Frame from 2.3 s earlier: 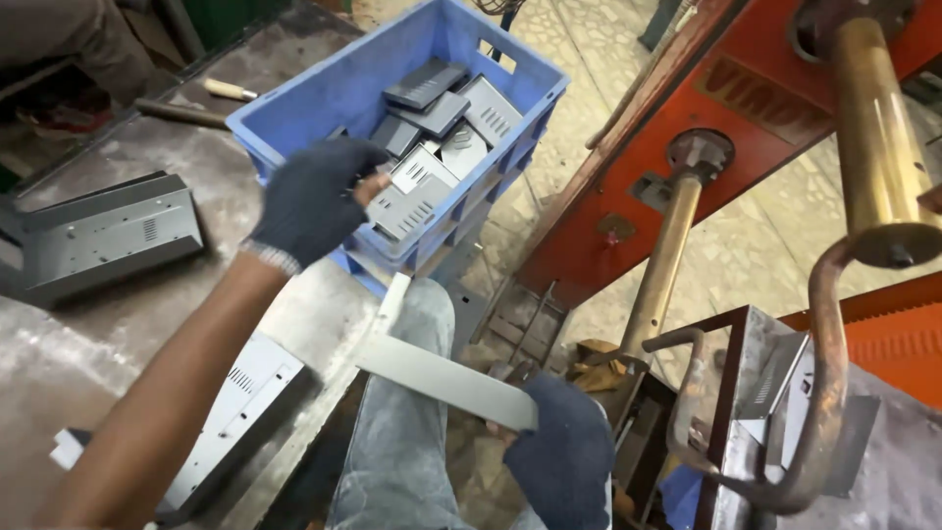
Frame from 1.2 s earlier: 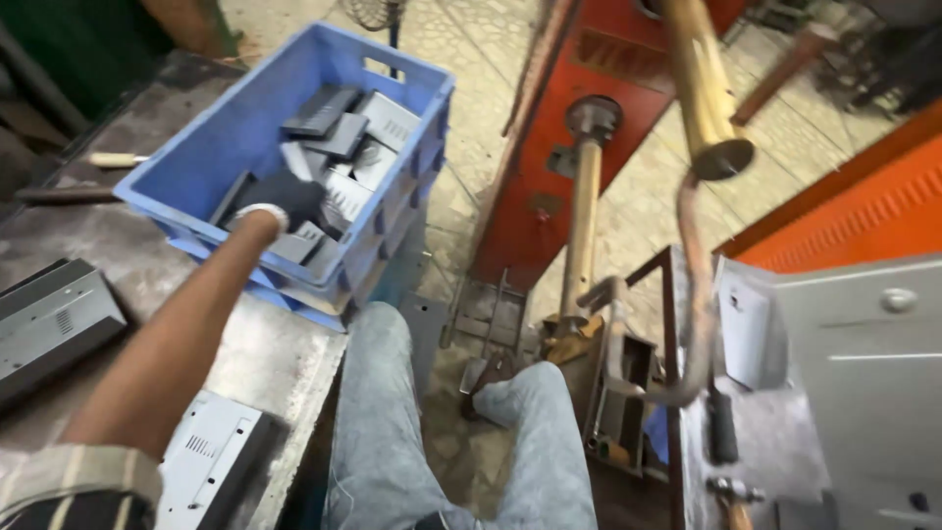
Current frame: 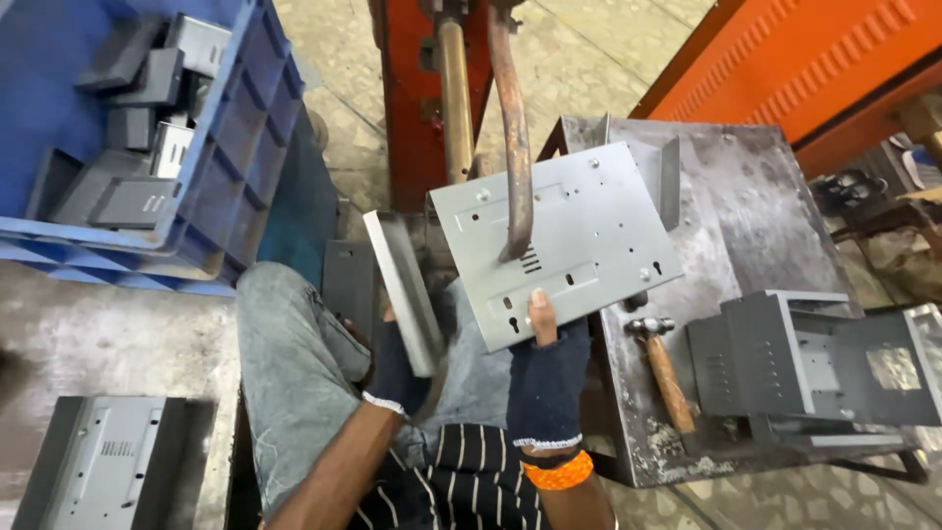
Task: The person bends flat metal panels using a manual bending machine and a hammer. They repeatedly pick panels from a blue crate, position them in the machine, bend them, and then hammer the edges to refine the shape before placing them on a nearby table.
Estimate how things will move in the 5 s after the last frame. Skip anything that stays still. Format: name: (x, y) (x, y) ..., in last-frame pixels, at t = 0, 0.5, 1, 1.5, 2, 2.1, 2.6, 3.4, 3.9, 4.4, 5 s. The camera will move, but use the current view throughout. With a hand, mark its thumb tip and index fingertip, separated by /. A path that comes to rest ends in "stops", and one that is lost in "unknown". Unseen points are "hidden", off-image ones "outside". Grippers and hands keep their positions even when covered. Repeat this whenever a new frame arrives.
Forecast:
gray bent metal chassis: (559, 243) (552, 247) (547, 235) (557, 190) (554, 184) (560, 186) (560, 189) (575, 182) (565, 157) (558, 169) (511, 174)
gray louvered end panel: (402, 291) (445, 301) (448, 271) (459, 214) (458, 207) (458, 211) (487, 270) (531, 290) (560, 267) (561, 278) (497, 283)
left hand: (400, 297)/(428, 287) (418, 279)/(461, 291) (441, 256)/(457, 237) (497, 308)/(432, 184) (491, 296)/(428, 182) (494, 302)/(431, 187) (442, 220)/(431, 171) (475, 251)/(486, 246) (498, 257)/(501, 224) (497, 278)/(475, 225) (431, 280)/(419, 232)
right hand: (542, 299)/(553, 269) (540, 303)/(546, 275) (539, 295)/(546, 265) (553, 246)/(536, 228) (546, 237)/(527, 231) (547, 243)/(535, 227) (584, 244)/(574, 215) (612, 226)/(599, 204) (616, 187)/(592, 172) (607, 199)/(585, 186) (561, 201)/(539, 185)

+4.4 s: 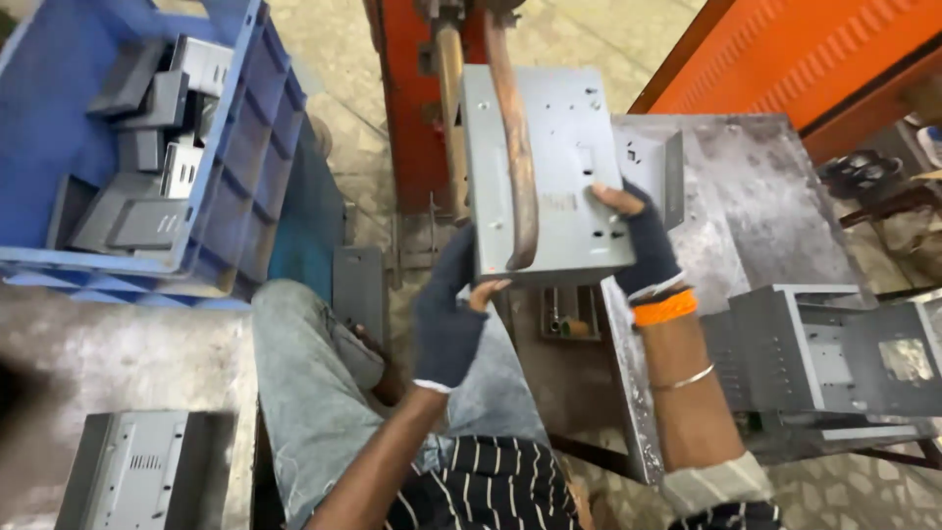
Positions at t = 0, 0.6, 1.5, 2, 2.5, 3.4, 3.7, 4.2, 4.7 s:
gray bent metal chassis: (548, 169) (501, 177) (518, 207) (610, 237) (607, 237) (586, 225) (599, 258) (571, 350) (568, 314)
gray louvered end panel: (556, 277) (493, 285) (454, 275) (481, 252) (484, 255) (479, 258) (473, 277) (566, 338) (559, 283)
wooden-handled ball-peen hammer: (655, 348) (655, 348) (655, 348) (655, 348) (655, 348) (655, 348) (655, 348) (655, 348) (664, 372)
left hand: (493, 281)/(467, 230) (428, 286)/(413, 238) (444, 259)/(413, 227) (497, 268)/(471, 185) (497, 281)/(479, 198) (448, 232)/(472, 197) (408, 243)/(465, 218) (479, 311)/(475, 346) (479, 279)/(486, 305)
right hand: (598, 196)/(576, 183) (552, 202)/(530, 186) (559, 241)/(573, 221) (536, 220)/(551, 240) (538, 232)/(558, 254) (534, 222)/(547, 232) (532, 241)/(554, 263) (639, 343)/(646, 326) (643, 354)/(641, 366)

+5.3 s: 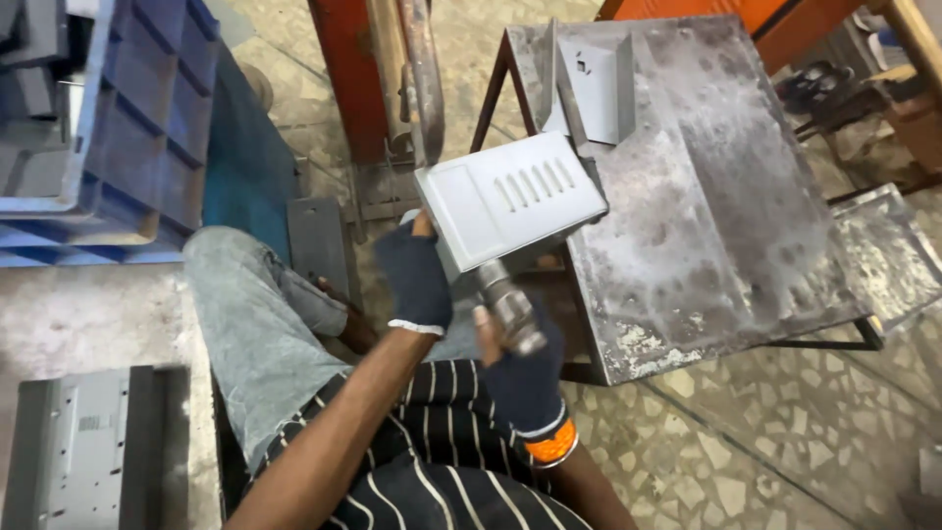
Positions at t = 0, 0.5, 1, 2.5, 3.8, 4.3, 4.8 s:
gray bent metal chassis: (518, 228) (318, 189) (284, 80) (310, 68) (765, 261) (718, 256) (718, 256)
gray louvered end panel: (511, 199) (462, 209) (443, 140) (463, 124) (691, 271) (662, 274) (662, 274)
gray bent metal chassis: (85, 449) (85, 449) (85, 449) (85, 449) (85, 449) (85, 449) (45, 495)
wooden-handled ball-peen hammer: (512, 321) (614, 261) (617, 304) stops
left hand: (422, 219)/(428, 253) (413, 152)/(395, 184) (423, 116)/(388, 135) (427, 116)/(414, 121) (591, 309)/(596, 304) (415, 274)/(421, 260) (121, 489)/(113, 477)
right hand: (482, 317)/(494, 305) (592, 257)/(597, 233) (436, 191)/(459, 129) (504, 142)/(478, 111) (664, 280)/(701, 249) (613, 315)/(622, 284) (211, 360)/(168, 336)

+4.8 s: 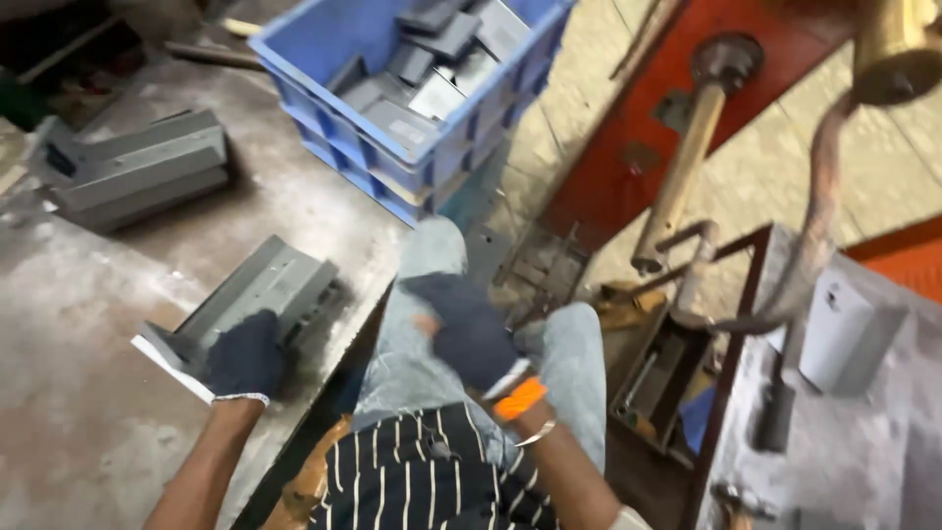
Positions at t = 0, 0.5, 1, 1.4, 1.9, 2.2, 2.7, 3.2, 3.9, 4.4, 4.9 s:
gray bent metal chassis: (243, 317) outside outside outside hidden outside (935, 382) outside outside outside outside
gray louvered end panel: hidden hidden (407, 162) outside (458, 194) (534, 243) (606, 313) (642, 314) (686, 241) (674, 274) (688, 362)
left hand: (269, 344)/(270, 331) (314, 128)/(316, 108) (410, 127)/(433, 112) (410, 18)/outside (399, 115)/(464, 104) (548, 250)/(574, 264) (609, 291)/(626, 312) (655, 379)/(626, 268) (681, 338)/(664, 203) (648, 315)/(658, 235) (670, 283)/(693, 254)
right hand: (421, 322)/(412, 284) (440, 192)/(486, 177) (487, 168)/(527, 151) (499, 181)/(533, 180) (841, 401)/(828, 373) (820, 420)/(802, 384) (710, 398)/(732, 380) (746, 393)/(749, 361) (769, 315)/(758, 291) (763, 347)/(762, 327) (834, 379)/(826, 343)

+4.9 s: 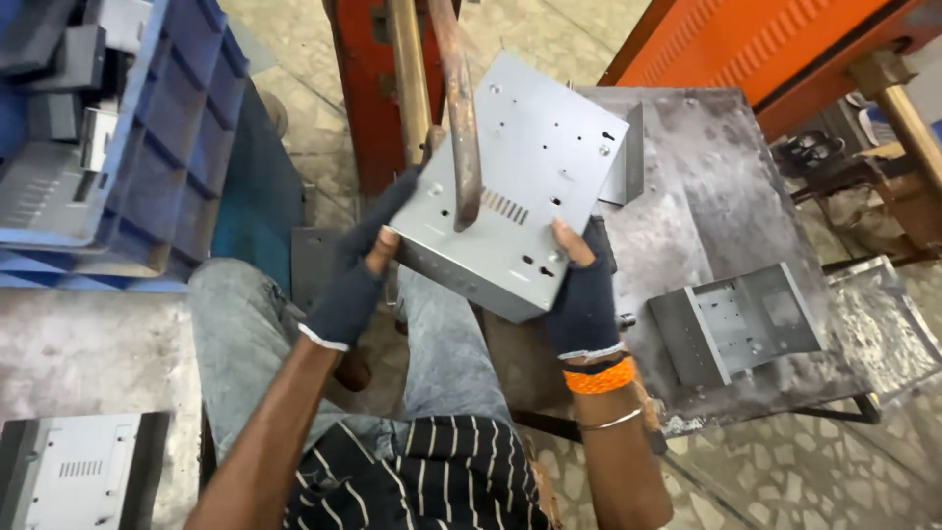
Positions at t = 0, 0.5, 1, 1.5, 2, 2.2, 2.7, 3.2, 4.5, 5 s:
gray bent metal chassis: (515, 180) (515, 181) (514, 189) (487, 147) (480, 154) (471, 169) (431, 155) (512, 222) (535, 351) (570, 310)
gray louvered end panel: (459, 280) (468, 288) (476, 297) (511, 254) (469, 268) (465, 278) (409, 267) (440, 284) (519, 356) (539, 307)
wooden-handled ball-peen hammer: (648, 405) (648, 405) (648, 405) (648, 405) (648, 405) (648, 405) (648, 405) (648, 405) (657, 346) (690, 437)
left hand: (394, 224)/(410, 183) (402, 232)/(427, 217) (405, 244)/(425, 227) (468, 271)/(429, 209) (408, 264)/(392, 210) (391, 265)/(379, 216) (340, 260)/(331, 241) (442, 277)/(442, 284) (526, 322)/(523, 319) (543, 276)/(540, 272)
right hand: (561, 224)/(552, 195) (552, 223)/(537, 196) (553, 217)/(537, 194) (546, 164)/(526, 152) (532, 177)/(520, 148) (522, 186)/(506, 162) (497, 182)/(481, 158) (530, 262)/(498, 250) (622, 343)/(622, 326) (658, 419)/(656, 409)

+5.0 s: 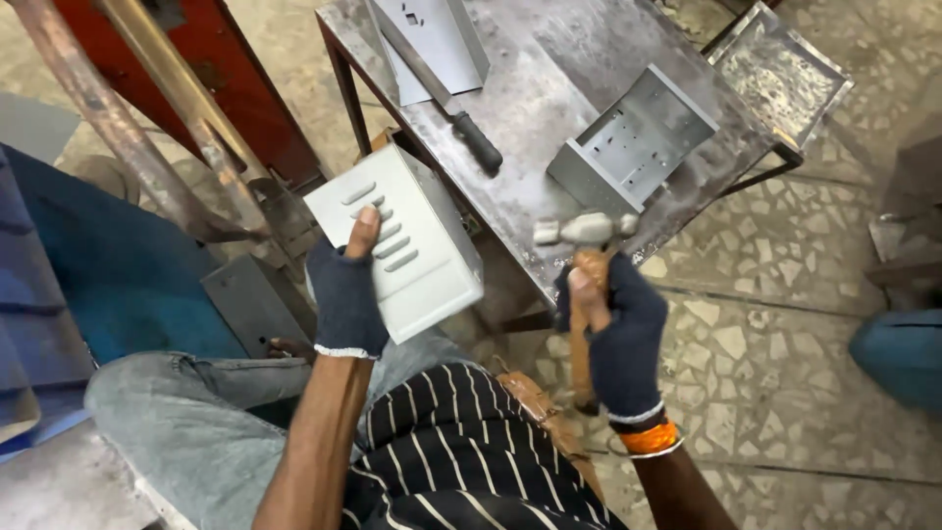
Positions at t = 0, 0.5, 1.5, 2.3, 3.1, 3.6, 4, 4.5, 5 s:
gray bent metal chassis: (427, 228) (434, 249) (342, 164) (384, 169) (362, 134) (334, 295) (95, 257) (72, 244) (117, 219)
gray louvered end panel: (393, 243) (395, 271) (233, 234) (271, 244) (265, 220) (326, 290) (272, 220) (272, 200) (290, 183)
wooden-handled ball-peen hammer: (586, 287) (521, 221) hidden hidden hidden (518, 226) stops
left hand: (370, 213)/(380, 207) (368, 246)/(380, 242) (254, 252)/(182, 172) (297, 268)/(241, 193) (219, 230)/(249, 174) (201, 313)/(242, 308) (197, 197)/(172, 229) (193, 183)/(178, 209) (190, 156)/(175, 182)
right hand: (558, 285)/(558, 273) (507, 226)/(509, 203) (293, 139)/(344, 161) (321, 168)/(369, 188) (293, 135)/(340, 151) (402, 218)/(392, 212) (271, 240)/(265, 159) (255, 233)/(253, 141) (313, 159)/(296, 119)

